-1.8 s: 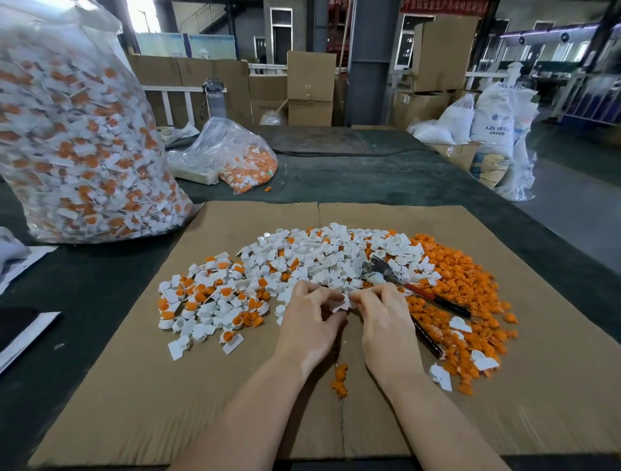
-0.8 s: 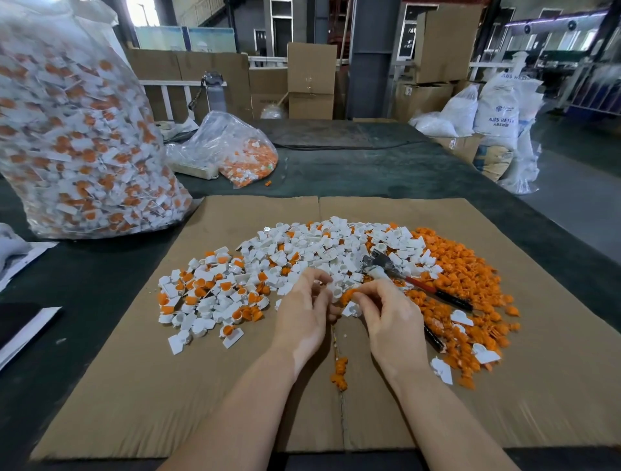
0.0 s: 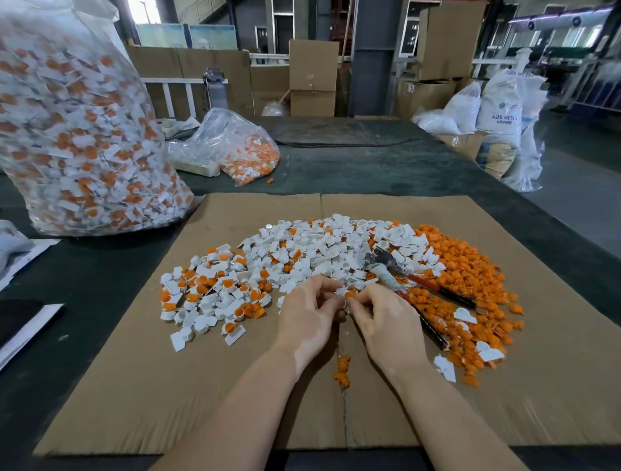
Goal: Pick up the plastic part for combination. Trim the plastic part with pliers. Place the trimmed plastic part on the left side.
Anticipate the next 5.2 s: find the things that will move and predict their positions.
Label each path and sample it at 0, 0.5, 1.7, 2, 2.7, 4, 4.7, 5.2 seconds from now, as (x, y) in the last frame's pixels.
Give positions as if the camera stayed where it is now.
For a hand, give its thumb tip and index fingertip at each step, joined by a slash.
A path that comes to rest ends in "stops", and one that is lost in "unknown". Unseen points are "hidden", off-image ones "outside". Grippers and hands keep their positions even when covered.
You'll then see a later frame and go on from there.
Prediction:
pliers with red and black handles: (400, 274) (400, 274) (372, 270) (359, 291) (357, 296) (399, 271) stops
small white plastic housing: (341, 291) (339, 292) (327, 274) (325, 272) (321, 274) (336, 292) (341, 289) hidden
small orange plastic insert: (350, 294) (346, 294) (334, 276) hidden hidden (341, 296) hidden hidden
left hand: (340, 292)/(343, 284) (334, 290)/(340, 283) (333, 273)/(328, 269) (328, 273)/(324, 269) (322, 275)/(320, 271) (347, 300)/(345, 276) (348, 295)/(349, 276) (261, 258)/(259, 252)
right hand: (347, 299)/(357, 308) (346, 297)/(339, 278) (374, 279)/(392, 296) (362, 309)/(374, 326) (357, 306)/(370, 314) (349, 295)/(345, 294) (352, 294)/(351, 293) (370, 288)/(367, 289)

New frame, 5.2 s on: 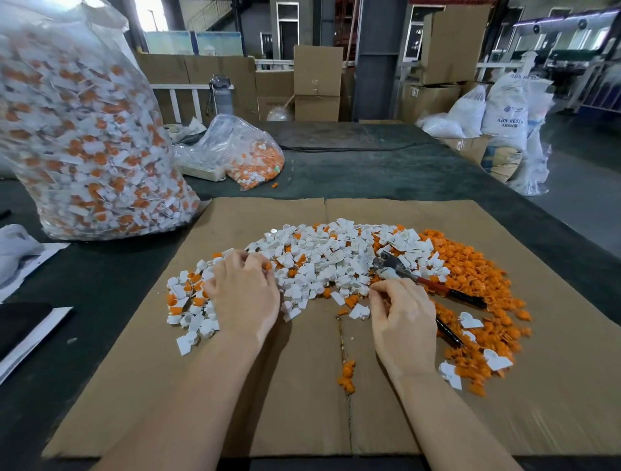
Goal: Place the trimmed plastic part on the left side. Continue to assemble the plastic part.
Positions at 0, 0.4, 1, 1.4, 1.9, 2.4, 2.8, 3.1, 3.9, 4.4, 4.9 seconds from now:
left hand: (266, 263)/(264, 257) (263, 273)/(266, 254) (350, 301)/(357, 293) (372, 311)/(363, 297) (343, 288)/(345, 280) (342, 291)/(344, 288) (341, 294)/(342, 292) (346, 300)/(345, 300) (338, 293)/(345, 280) (348, 292)/(349, 286) (350, 291)/(350, 283)
right hand: (375, 293)/(372, 294) (378, 307)/(372, 299) (362, 304)/(354, 302) (379, 299)/(368, 296) (352, 316)/(356, 311) (365, 312)/(363, 307) (356, 302)/(359, 309) (359, 309)/(367, 321) (346, 304)/(340, 282) (350, 302)/(344, 284) (350, 300)/(348, 281)

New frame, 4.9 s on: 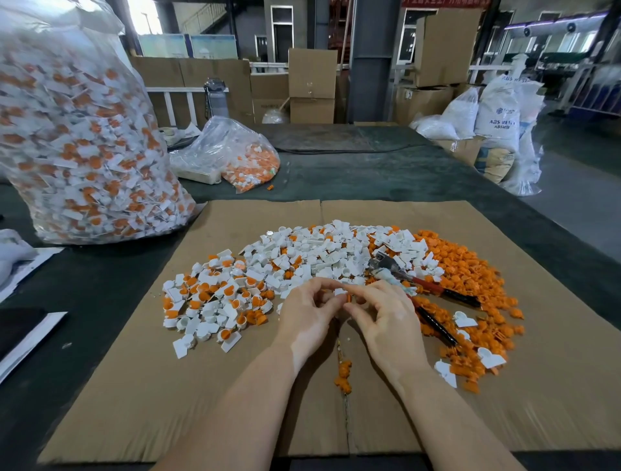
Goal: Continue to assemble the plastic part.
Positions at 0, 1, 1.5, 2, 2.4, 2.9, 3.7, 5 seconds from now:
pliers with red and black handles: (400, 277) (385, 271) (365, 293) (364, 297) (364, 298) (401, 282) stops
small white plastic housing: (340, 292) (334, 278) (330, 276) (328, 277) (326, 278) (335, 283) (346, 295) hidden
small orange plastic insert: (347, 297) (342, 279) (335, 278) hidden hidden hidden hidden hidden
left hand: (346, 291)/(346, 283) (338, 278)/(335, 273) (331, 274)/(327, 269) (329, 277)/(326, 271) (329, 277)/(327, 273) (329, 281)/(338, 267) (352, 302)/(352, 280) (334, 287)/(333, 278)
right hand: (346, 301)/(343, 282) (380, 271)/(394, 288) (367, 299)/(375, 323) (353, 301)/(367, 318) (349, 299)/(371, 315) (388, 290)/(419, 276) (352, 302)/(350, 301) (379, 312)/(375, 310)

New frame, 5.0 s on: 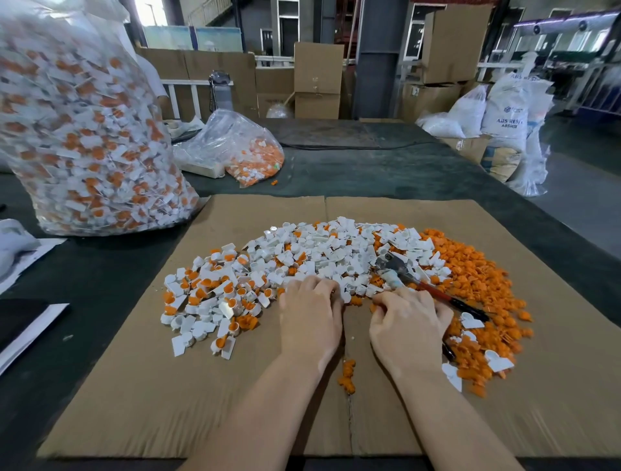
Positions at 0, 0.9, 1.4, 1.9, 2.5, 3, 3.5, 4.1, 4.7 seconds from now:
small orange plastic insert: hidden (360, 301) (358, 298) (355, 296) (359, 304) (350, 301) (354, 304) (358, 304) (347, 298)
left hand: (339, 285)/(337, 276) (345, 294)/(351, 288) (348, 295)/(347, 286) (344, 294)/(348, 288) (349, 294)/(356, 288) (342, 289)/(351, 288) (346, 296)/(354, 294) (347, 293)/(353, 287) (337, 288)/(344, 284)
right hand: (384, 311)/(379, 309) (368, 302)/(365, 300) (362, 298)/(363, 298) (356, 302)/(365, 313) (360, 311)/(370, 322) (349, 305)/(353, 303) (358, 306)/(363, 315) (359, 306)/(368, 319) (349, 306)/(353, 297)

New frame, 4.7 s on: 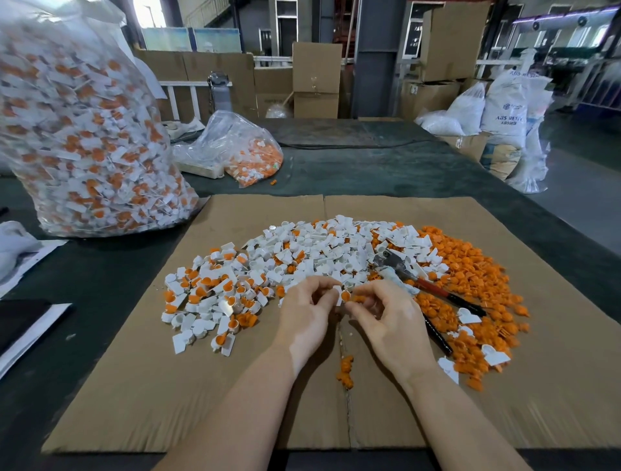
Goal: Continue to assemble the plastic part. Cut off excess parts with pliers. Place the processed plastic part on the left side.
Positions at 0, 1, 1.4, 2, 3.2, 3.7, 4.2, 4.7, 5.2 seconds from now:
pliers with red and black handles: (404, 277) (403, 276) (403, 278) (366, 290) (398, 273) stops
small white plastic housing: (339, 294) (339, 284) (333, 278) (330, 274) hidden (339, 279) (346, 288) (346, 286) hidden
small orange plastic insert: (345, 295) (347, 287) (340, 280) hidden hidden hidden (348, 296) (348, 293) hidden
left hand: (335, 286)/(342, 281) (346, 283)/(342, 281) (338, 278)/(337, 276) (330, 276)/(330, 274) (331, 277)/(335, 265) (333, 279)/(339, 265) (352, 302)/(353, 279) (351, 293)/(352, 273) (269, 264)/(265, 252)
right hand: (347, 303)/(351, 294) (395, 277)/(421, 262) (402, 285)/(427, 281) (365, 303)/(368, 326) (388, 276)/(413, 275) (356, 293)/(350, 277) (363, 299)/(357, 288) (360, 293)/(360, 294) (378, 299)/(383, 302)

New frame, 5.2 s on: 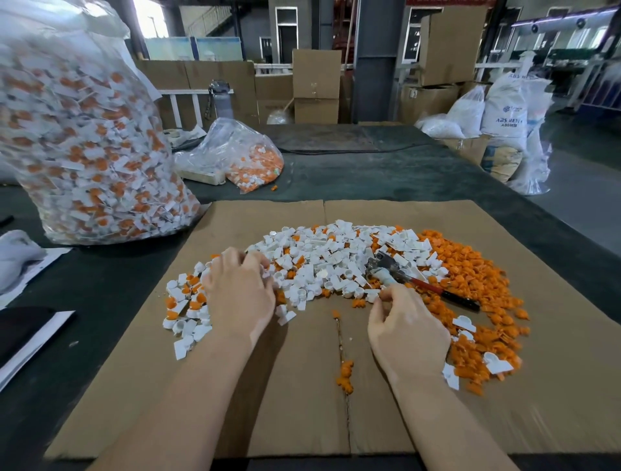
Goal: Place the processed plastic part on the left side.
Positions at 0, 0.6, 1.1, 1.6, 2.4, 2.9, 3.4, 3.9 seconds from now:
small white plastic housing: hidden hidden hidden hidden (345, 294) (344, 298) (345, 301) (361, 299)
small orange plastic insert: hidden hidden hidden hidden (353, 297) (349, 300) (353, 305) (371, 288)
left hand: (269, 269)/(264, 258) (315, 285)/(320, 265) (340, 289)/(343, 271) (323, 303)/(335, 289) (343, 293)/(346, 296) (341, 293)/(347, 295) (338, 294)/(342, 296) (362, 300)/(369, 285)
right hand: (378, 304)/(382, 306) (367, 315)/(362, 306) (369, 319)/(358, 299) (363, 311)/(360, 311) (357, 301)/(365, 310) (351, 305)/(355, 310) (360, 304)/(362, 312) (375, 287)/(365, 291)

